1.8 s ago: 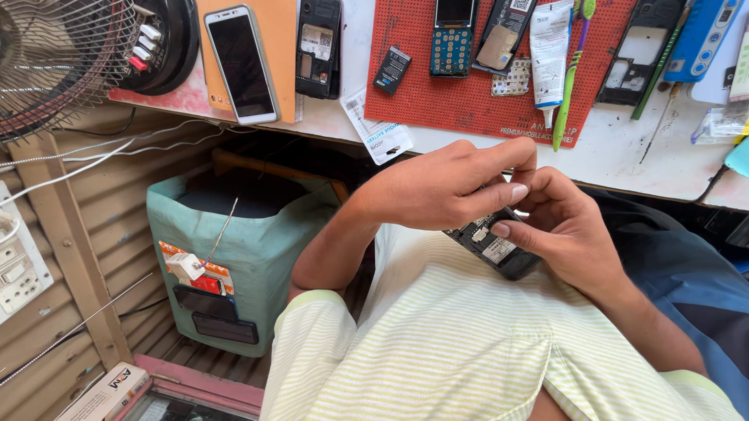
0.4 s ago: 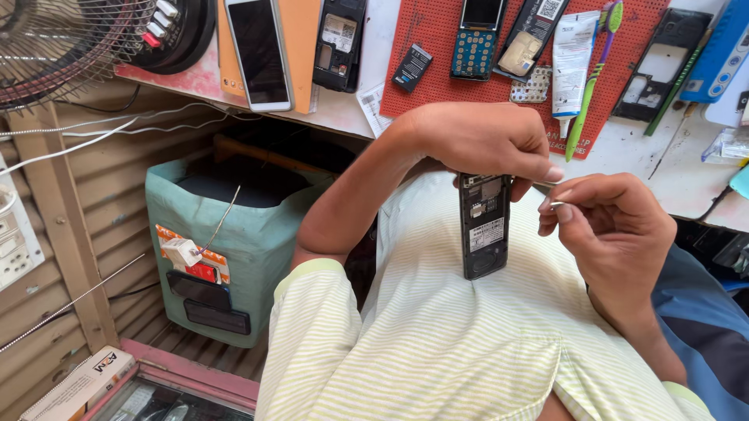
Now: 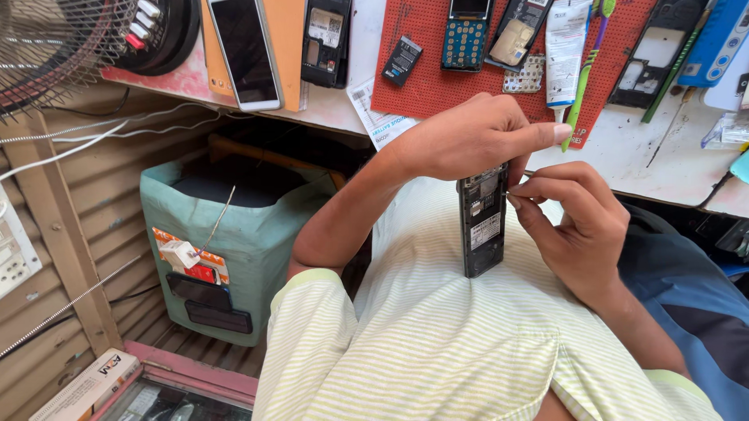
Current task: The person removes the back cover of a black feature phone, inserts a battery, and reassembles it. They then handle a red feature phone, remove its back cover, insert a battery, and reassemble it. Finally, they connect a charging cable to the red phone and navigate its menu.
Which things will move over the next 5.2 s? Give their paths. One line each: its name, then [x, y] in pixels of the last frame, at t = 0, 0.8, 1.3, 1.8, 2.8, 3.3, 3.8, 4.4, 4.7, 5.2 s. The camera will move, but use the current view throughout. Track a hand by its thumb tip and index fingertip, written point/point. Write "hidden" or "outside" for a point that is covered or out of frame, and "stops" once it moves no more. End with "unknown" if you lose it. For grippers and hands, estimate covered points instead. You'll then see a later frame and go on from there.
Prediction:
black feature phone with open back: [482, 219] [486, 227] [488, 228] [489, 228] [490, 230] [486, 230] [491, 223] [581, 181] [576, 173] [576, 174]
tiny white SIM card: [508, 194] [492, 200] [492, 206] hidden hidden hidden hidden hidden [575, 152] [573, 154]
left hand: [565, 134]/[516, 181] [558, 139]/[512, 175] [562, 140]/[512, 178] [565, 142]/[515, 186] [569, 148]/[520, 192] [564, 150]/[517, 193] [538, 177]/[506, 188] [545, 183]/[563, 152] stops
right hand: [516, 199]/[525, 187] [504, 201]/[506, 191] [500, 202]/[506, 196] [499, 208]/[505, 202] [504, 218]/[506, 205] [499, 216]/[501, 207] [532, 218]/[539, 184] [586, 181]/[605, 155] [568, 176]/[599, 146] [564, 175]/[598, 150]

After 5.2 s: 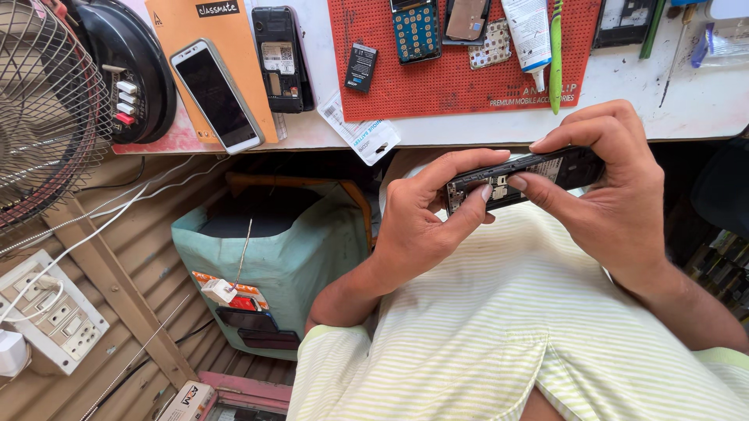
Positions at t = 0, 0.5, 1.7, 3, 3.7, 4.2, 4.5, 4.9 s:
black feature phone with open back: [524, 180] [522, 177] [555, 158] [554, 158] [564, 167] [560, 165] stops
tiny white SIM card: [518, 156] hidden hidden hidden [573, 143] [567, 141] stops
left hand: [488, 192]/[501, 154] [494, 183]/[500, 156] [515, 162]/[521, 127] [521, 157]/[520, 128] [526, 182]/[549, 148] [531, 173]/[544, 146] stops
right hand: [516, 180]/[544, 147] [516, 180]/[544, 144] [566, 175]/[585, 149] [566, 171]/[580, 151] [557, 167]/[615, 126] [554, 167]/[604, 130] stops

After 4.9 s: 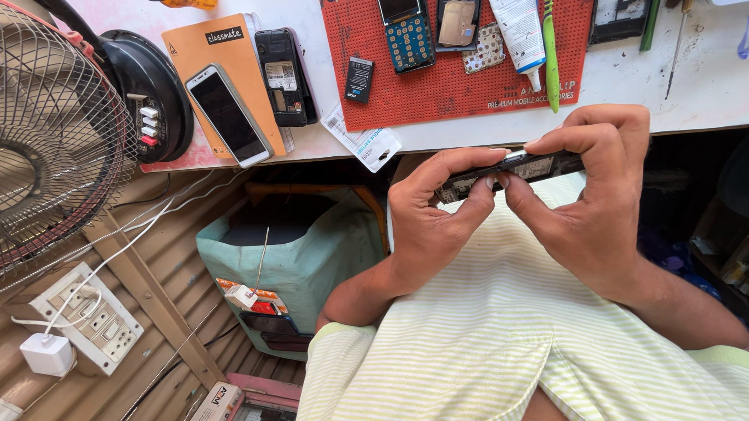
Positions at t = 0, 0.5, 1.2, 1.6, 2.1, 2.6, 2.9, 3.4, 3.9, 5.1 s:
black feature phone with open back: [511, 173] [515, 170] [512, 171] [505, 171] [500, 164] [489, 167] [460, 171] [389, 205] [391, 229] [396, 226]
tiny white SIM card: [516, 153] [520, 150] hidden hidden hidden hidden hidden hidden hidden [416, 189]
left hand: [490, 180]/[495, 158] [495, 177]/[501, 151] [489, 179]/[495, 146] [484, 179]/[489, 146] [469, 171]/[481, 134] [462, 168]/[456, 139] [432, 158]/[425, 122] [344, 170]/[394, 111] [354, 197]/[399, 147] [351, 193]/[395, 127]
right hand: [511, 173]/[544, 145] [512, 170]/[549, 141] [510, 175]/[542, 142] [503, 177]/[535, 145] [502, 171]/[523, 133] [504, 167]/[520, 135] [478, 178]/[486, 144] [439, 223]/[431, 205] [408, 226]/[399, 214] [427, 189]/[426, 177]

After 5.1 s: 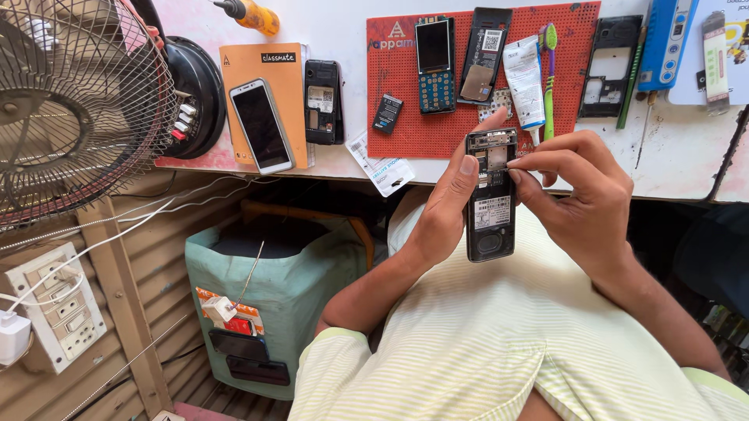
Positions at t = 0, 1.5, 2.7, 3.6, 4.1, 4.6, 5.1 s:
black feature phone with open back: [491, 194] [484, 192] [493, 202] [460, 246] [463, 253] [466, 247] [463, 257]
tiny white SIM card: [504, 170] [489, 175] hidden hidden hidden hidden hidden
left hand: [467, 155]/[499, 115] [465, 154]/[496, 118] [489, 191]/[502, 127] [475, 221]/[482, 169] [476, 210]/[476, 171] [478, 212]/[471, 171] [474, 212]/[479, 180]
right hand: [513, 172]/[519, 158] [502, 184]/[502, 172] [524, 195]/[521, 182] [485, 245]/[491, 189] [488, 246]/[487, 203] [489, 246]/[491, 209] [482, 249]/[485, 211]

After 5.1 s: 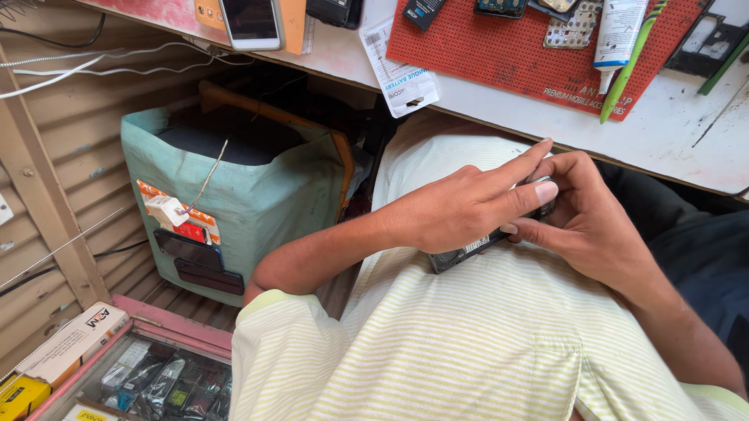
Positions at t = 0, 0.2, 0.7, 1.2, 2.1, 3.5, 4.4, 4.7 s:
black feature phone with open back: [491, 232] [491, 226] [493, 225] [495, 224] [487, 217] [387, 57] [409, 36] [402, 34]
small black phone battery: [423, 11] [423, 11] [423, 11] [423, 11] [423, 11] outside [450, 39] [454, 38]
left hand: [546, 188]/[540, 136] [537, 184]/[535, 138] [539, 190]/[538, 147] [538, 190]/[534, 147] [539, 183]/[534, 134] [354, 86]/[353, 65] [385, 61]/[372, 31] [384, 65]/[364, 26]
right hand: [514, 225]/[531, 178] [517, 225]/[527, 172] [516, 231]/[524, 179] [523, 226]/[527, 176] [514, 219]/[524, 167] [421, 25]/outside [443, 41]/[450, 6] [444, 44]/[446, 19]

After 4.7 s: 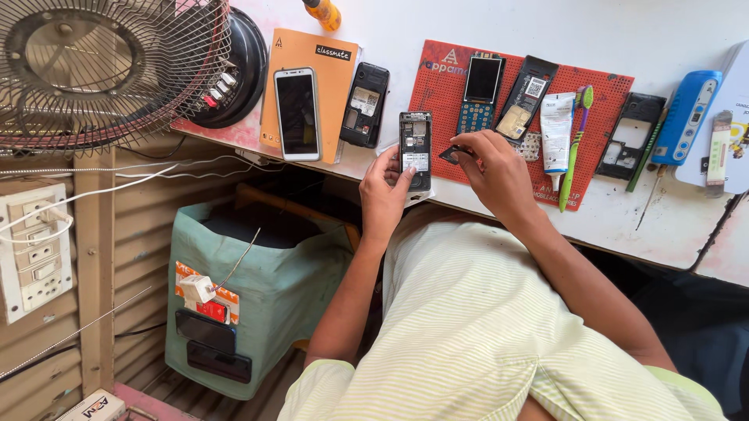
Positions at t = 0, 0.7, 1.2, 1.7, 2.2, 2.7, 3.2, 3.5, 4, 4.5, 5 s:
black feature phone with open back: [414, 151] [400, 154] [385, 149] [400, 149] stops
small black phone battery: [455, 153] [403, 146] [389, 145] [403, 139] stops
left hand: [413, 168]/[400, 145] [412, 184]/[398, 151] [419, 181]/[405, 150] [431, 196]/[427, 183] [472, 256]/[473, 249] [468, 234]/[463, 229] [512, 216]/[508, 214] [529, 227]/[527, 225] [511, 247]/[494, 250] [576, 269]/[551, 267] [625, 241]/[608, 228]
right hand: [455, 156]/[455, 142] [421, 175]/[411, 159] [456, 176]/[450, 161] outside outside outside outside outside outside outside outside

